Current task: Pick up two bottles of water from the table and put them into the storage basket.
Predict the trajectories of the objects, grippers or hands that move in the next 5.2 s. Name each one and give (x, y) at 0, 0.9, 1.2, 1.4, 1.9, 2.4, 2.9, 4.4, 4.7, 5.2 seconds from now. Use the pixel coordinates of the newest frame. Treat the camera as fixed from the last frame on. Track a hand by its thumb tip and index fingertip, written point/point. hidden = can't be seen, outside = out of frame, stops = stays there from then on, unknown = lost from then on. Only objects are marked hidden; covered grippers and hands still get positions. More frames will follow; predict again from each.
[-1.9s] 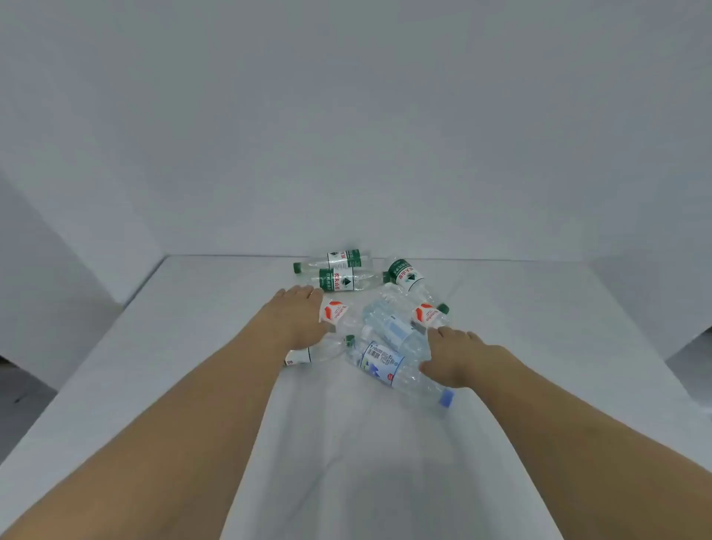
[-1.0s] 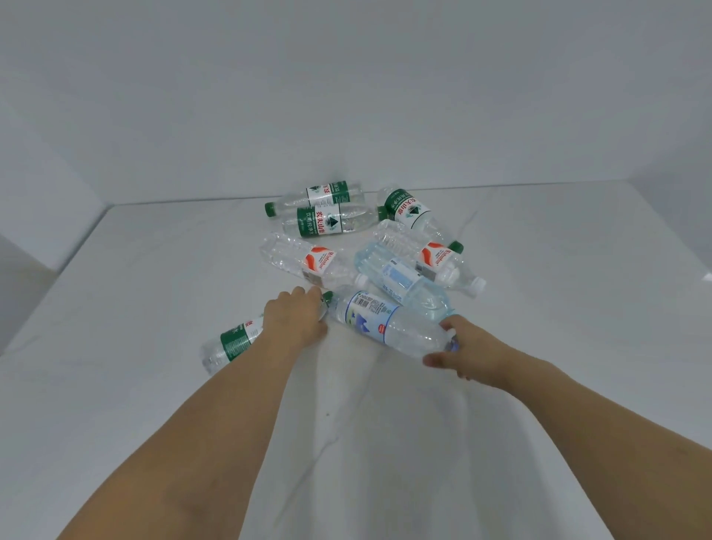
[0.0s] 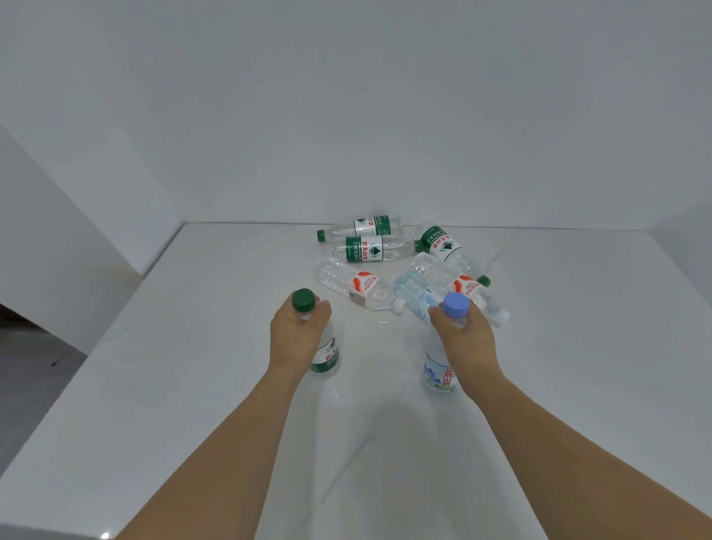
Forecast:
green-capped water bottle with green label: (322, 340) hidden hidden hidden hidden hidden hidden hidden hidden outside
blue-capped water bottle with mountain label: (443, 351) outside hidden hidden hidden hidden hidden outside outside outside
right hand: (434, 305)/(444, 298) outside unknown

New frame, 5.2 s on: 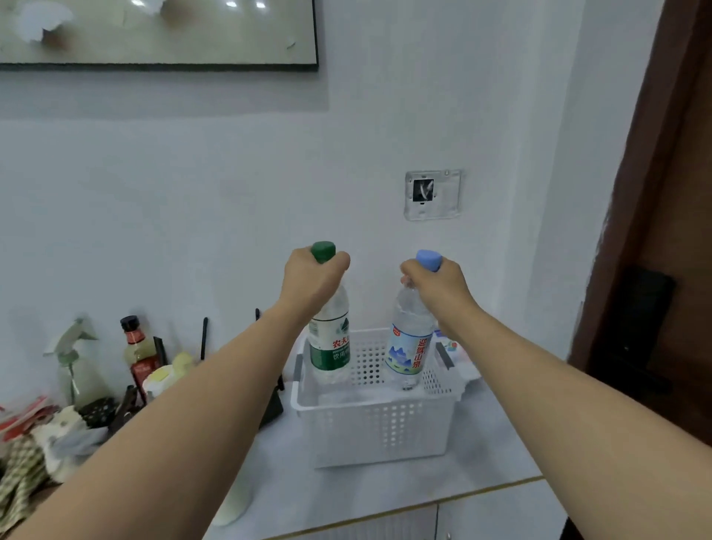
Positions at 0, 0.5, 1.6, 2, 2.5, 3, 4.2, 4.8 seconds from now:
green-capped water bottle with green label: (329, 323) (332, 334) (322, 350) (326, 345) (326, 345) hidden hidden hidden
blue-capped water bottle with mountain label: (413, 327) (370, 337) (346, 348) (351, 338) (351, 338) hidden hidden hidden
left hand: (341, 263)/(328, 274) (341, 310)/(328, 314) (323, 336)/(316, 332) (336, 296)/(327, 286) (481, 290)/(473, 281) outside unknown
right hand: (405, 268)/(409, 275) (360, 302)/(368, 311) (336, 332)/(346, 326) (383, 304)/(391, 290) (559, 326)/(577, 310) outside unknown

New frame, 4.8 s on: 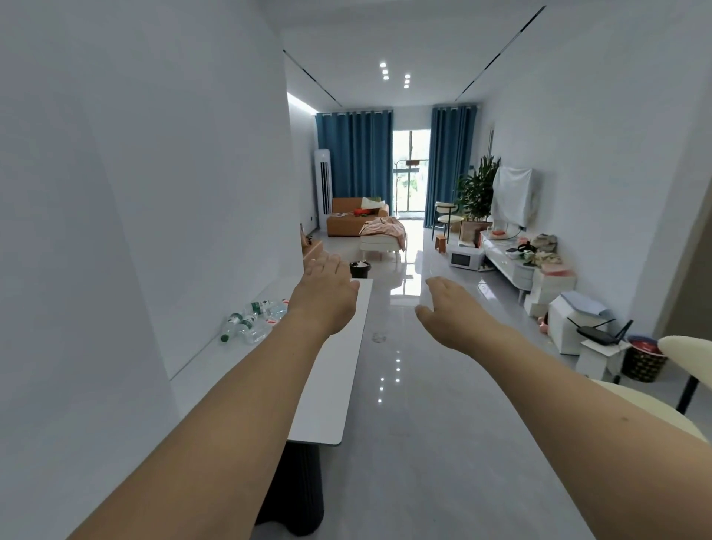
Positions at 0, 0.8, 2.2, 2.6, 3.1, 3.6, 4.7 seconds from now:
left hand: (353, 280)/(342, 259) (352, 239)/(347, 229) (393, 208)/(388, 203) (396, 205)/(392, 202) (400, 202)/(396, 199) (369, 203)/(363, 200) (278, 236)/(264, 234)
right hand: (420, 304)/(428, 286) (398, 250)/(404, 239) (417, 212)/(421, 208) (418, 211)/(421, 205) (423, 205)/(425, 201) (395, 207)/(395, 206) (298, 231)/(288, 226)

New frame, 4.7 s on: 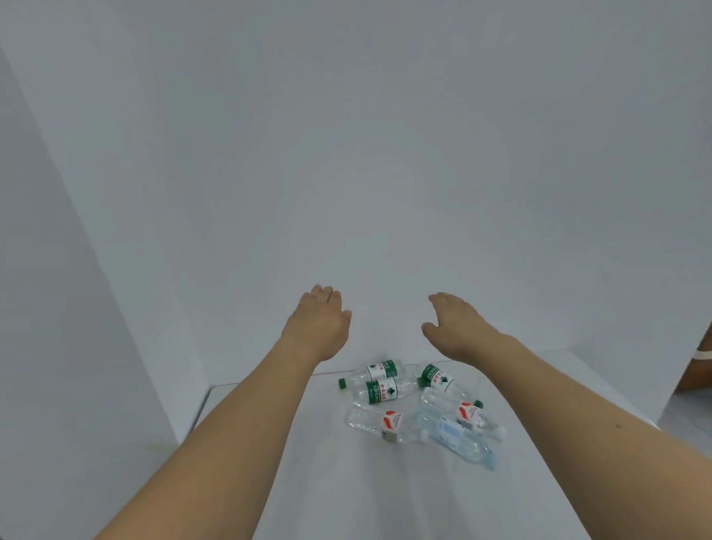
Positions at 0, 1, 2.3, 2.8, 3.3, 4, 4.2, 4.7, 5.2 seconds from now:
white-capped water bottle with red label: (385, 423) (393, 425) (352, 412) (341, 381) (168, 417) hidden hidden hidden hidden
pale blue tinted water bottle: (457, 439) (440, 430) (406, 396) (392, 373) (250, 392) outside outside outside outside
left hand: (344, 310)/(332, 290) (393, 416)/(396, 391) (360, 382)/(353, 385) (342, 349)/(338, 357) (158, 363)/(148, 384) unknown
right hand: (427, 320)/(432, 293) (451, 419)/(455, 417) (399, 377)/(404, 370) (387, 335)/(391, 336) (222, 349)/(230, 349) outside outside outside outside

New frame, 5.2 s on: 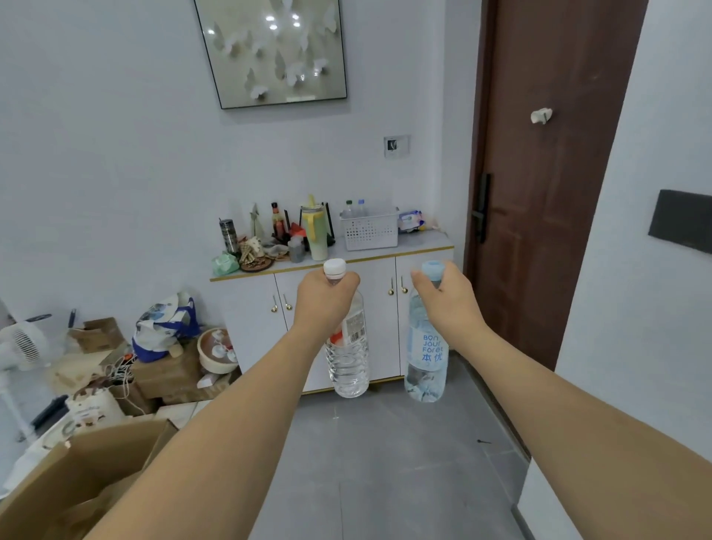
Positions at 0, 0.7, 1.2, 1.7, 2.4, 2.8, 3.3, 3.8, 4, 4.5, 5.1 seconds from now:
white-capped water bottle with red label: (347, 336) (313, 196) (353, 166) (355, 154) (369, 159) (374, 183) (375, 184) (368, 176) (368, 176) (368, 176) hidden
pale blue tinted water bottle: (427, 338) (373, 239) (385, 202) (381, 178) (384, 188) (386, 205) stops
left hand: (351, 278)/(340, 288) (337, 207)/(331, 212) (354, 179)/(357, 184) (355, 156)/(353, 161) (379, 176)/(372, 179) (380, 204)/(377, 200) (380, 205)/(375, 203) (377, 186)/(374, 186) (382, 185)/(380, 185) (398, 184)/(397, 184) (470, 181)/(476, 179)
right hand: (415, 269)/(421, 276) (374, 207)/(379, 211) (383, 179)/(386, 183) (384, 159)/(386, 161) (382, 176)/(386, 178) (382, 199)/(384, 197) (381, 202)/(383, 199) (394, 190)/(399, 187) (402, 189)/(409, 185) (420, 187)/(430, 182) (484, 193)/(501, 188)

